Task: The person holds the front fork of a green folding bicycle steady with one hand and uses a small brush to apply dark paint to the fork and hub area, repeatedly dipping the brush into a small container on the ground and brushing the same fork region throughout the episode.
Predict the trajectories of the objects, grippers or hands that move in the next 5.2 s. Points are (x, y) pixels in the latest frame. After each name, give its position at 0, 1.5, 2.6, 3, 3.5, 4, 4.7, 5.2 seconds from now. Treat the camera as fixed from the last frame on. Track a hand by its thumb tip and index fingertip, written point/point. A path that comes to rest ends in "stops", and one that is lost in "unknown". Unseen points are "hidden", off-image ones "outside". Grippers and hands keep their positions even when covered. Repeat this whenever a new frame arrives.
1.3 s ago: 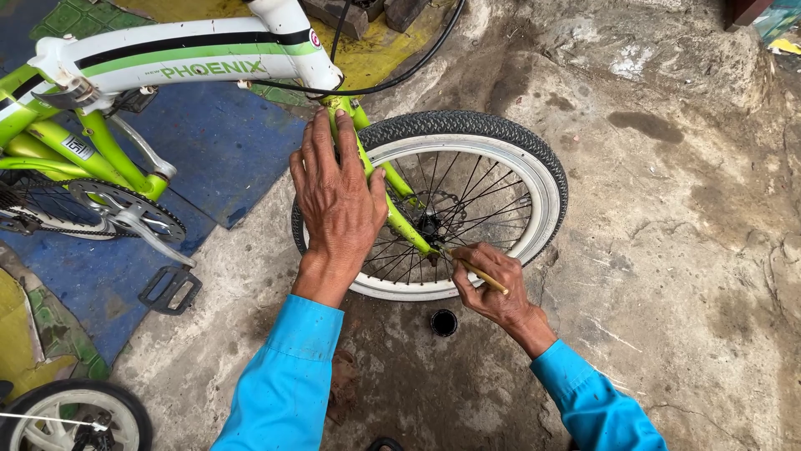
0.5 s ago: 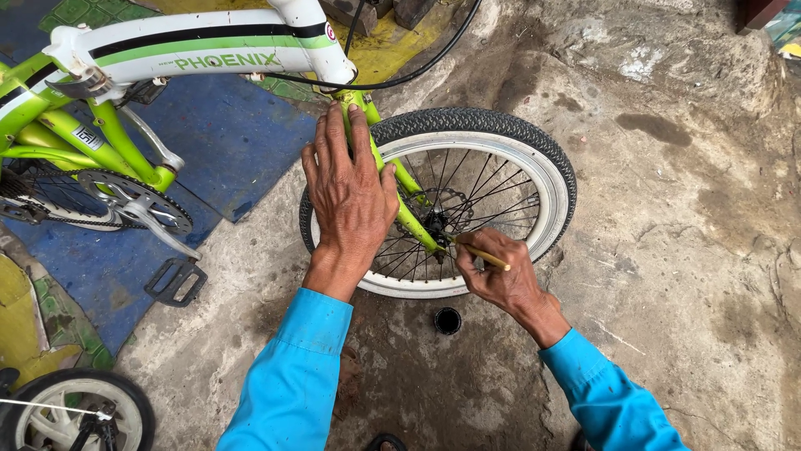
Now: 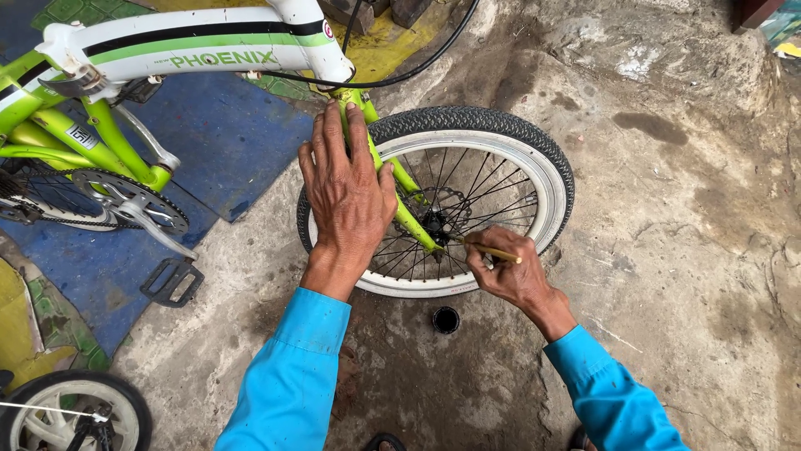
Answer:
small wooden-handled paintbrush: (482, 248) (481, 234) (486, 231) (480, 236) (469, 244) (471, 235) stops
right hand: (472, 245)/(465, 243) (468, 233)/(462, 223) (469, 225)/(464, 214) (465, 234)/(463, 224) (458, 239)/(457, 226) (459, 234)/(455, 224) (460, 231)/(456, 224) (464, 230)/(457, 229)

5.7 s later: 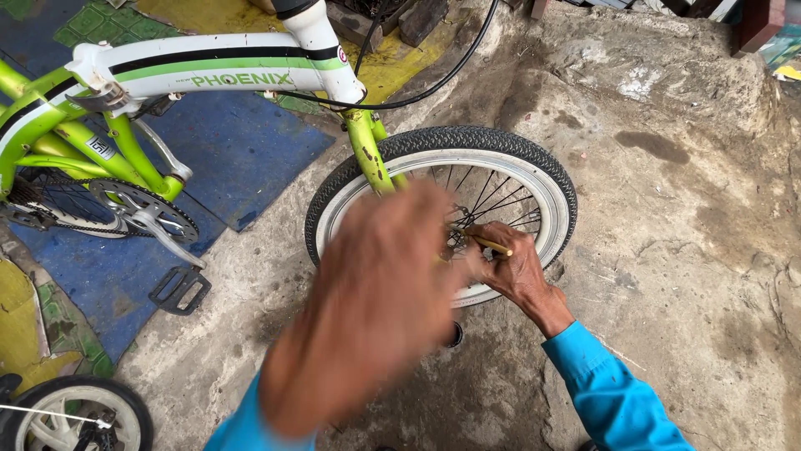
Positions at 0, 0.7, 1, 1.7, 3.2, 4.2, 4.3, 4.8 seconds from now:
small wooden-handled paintbrush: (483, 242) (516, 237) (529, 242) (487, 304) (475, 317) (517, 274) (547, 260) (511, 234)
left hand: (465, 274)/(437, 240) outside outside (408, 180)/(382, 152) (417, 178)/(407, 140) (393, 174)/(361, 119) (391, 178)/(362, 122) (387, 177)/(360, 124)
right hand: (472, 245)/(466, 233) (507, 234)/(502, 231) (523, 247)/(517, 245) (481, 315)/(479, 309) (460, 321)/(458, 321) (509, 275)/(496, 277) (535, 254)/(522, 256) (504, 238)/(505, 219)

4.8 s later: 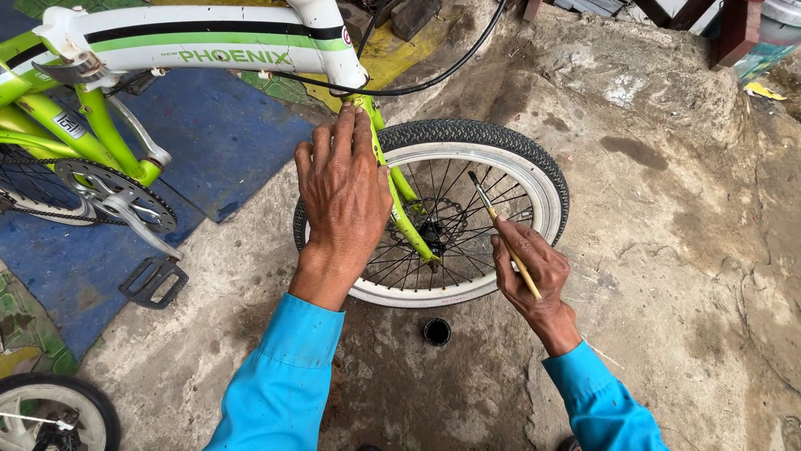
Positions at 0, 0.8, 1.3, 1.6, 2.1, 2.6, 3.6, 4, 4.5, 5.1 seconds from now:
small wooden-handled paintbrush: (503, 233) (498, 222) (500, 223) (495, 225) (491, 225) (482, 233) (474, 246) (474, 246) (467, 254) (465, 257)
right hand: (496, 237)/(498, 218) (491, 227)/(492, 209) (494, 228)/(496, 210) (488, 231)/(491, 215) (484, 231)/(484, 213) (474, 234)/(474, 219) (468, 247)/(467, 230) (467, 248)/(465, 232) (462, 253)/(457, 238) (456, 252)/(451, 240)

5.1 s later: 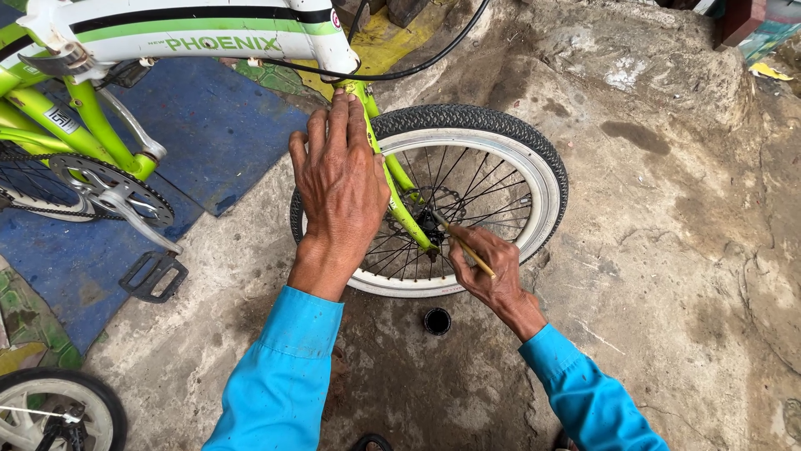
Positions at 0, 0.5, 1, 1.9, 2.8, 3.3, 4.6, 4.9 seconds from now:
small wooden-handled paintbrush: (463, 246) (472, 233) (468, 222) (465, 225) (470, 230) (479, 226) (472, 233) (483, 237)
right hand: (454, 240)/(448, 228) (464, 231)/(456, 222) (459, 224)/(448, 215) (459, 229)/(446, 220) (463, 230)/(452, 220) (465, 224)/(459, 212) (461, 231)/(454, 216) (473, 231)/(467, 222)

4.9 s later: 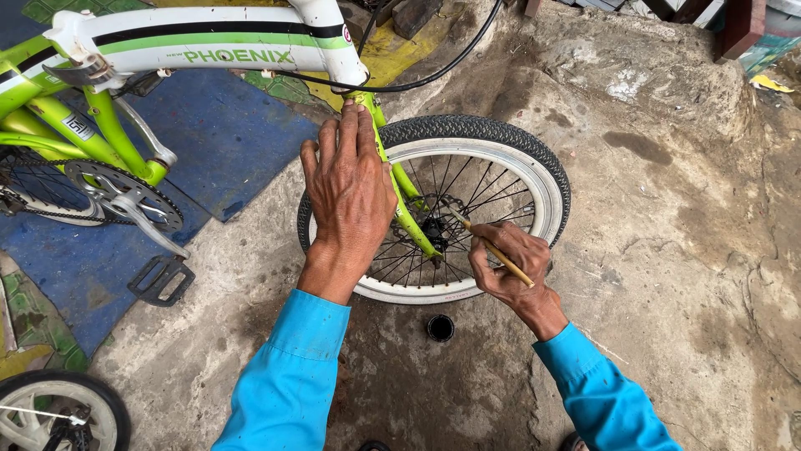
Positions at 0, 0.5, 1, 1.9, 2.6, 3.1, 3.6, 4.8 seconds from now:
small wooden-handled paintbrush: (488, 244) (469, 220) (468, 214) (461, 217) (464, 215) (465, 216) (461, 221) (493, 230)
right hand: (478, 237)/(472, 229) (461, 226)/(458, 206) (460, 218)/(459, 200) (452, 222)/(451, 204) (457, 220)/(455, 201) (456, 222)/(455, 205) (455, 228)/(452, 210) (485, 223)/(484, 216)

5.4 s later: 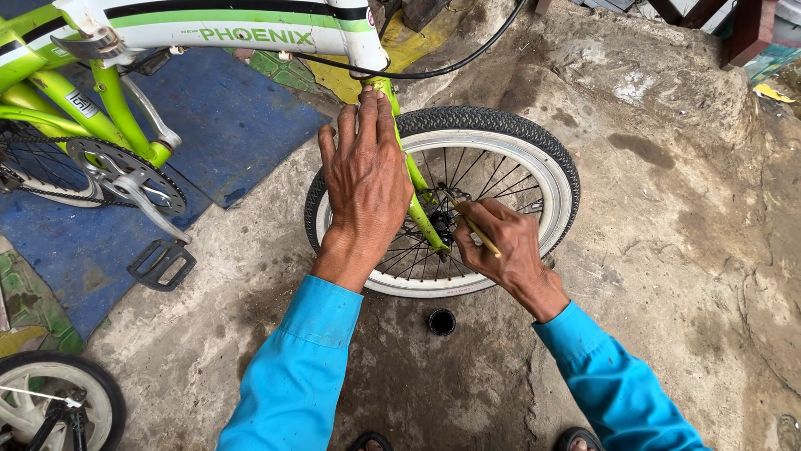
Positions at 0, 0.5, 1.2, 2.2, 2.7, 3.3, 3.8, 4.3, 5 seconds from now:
small wooden-handled paintbrush: (472, 225) (463, 190) (495, 227) (493, 242) (490, 241) (468, 246) (481, 253) (499, 225) (495, 212)
right hand: (467, 220)/(458, 211) (458, 189)/(454, 189) (484, 226)/(480, 218) (482, 236)/(482, 224) (480, 237)/(478, 227) (463, 247)/(463, 230) (472, 247)/(471, 235) (489, 227)/(492, 208) (486, 216)/(490, 195)

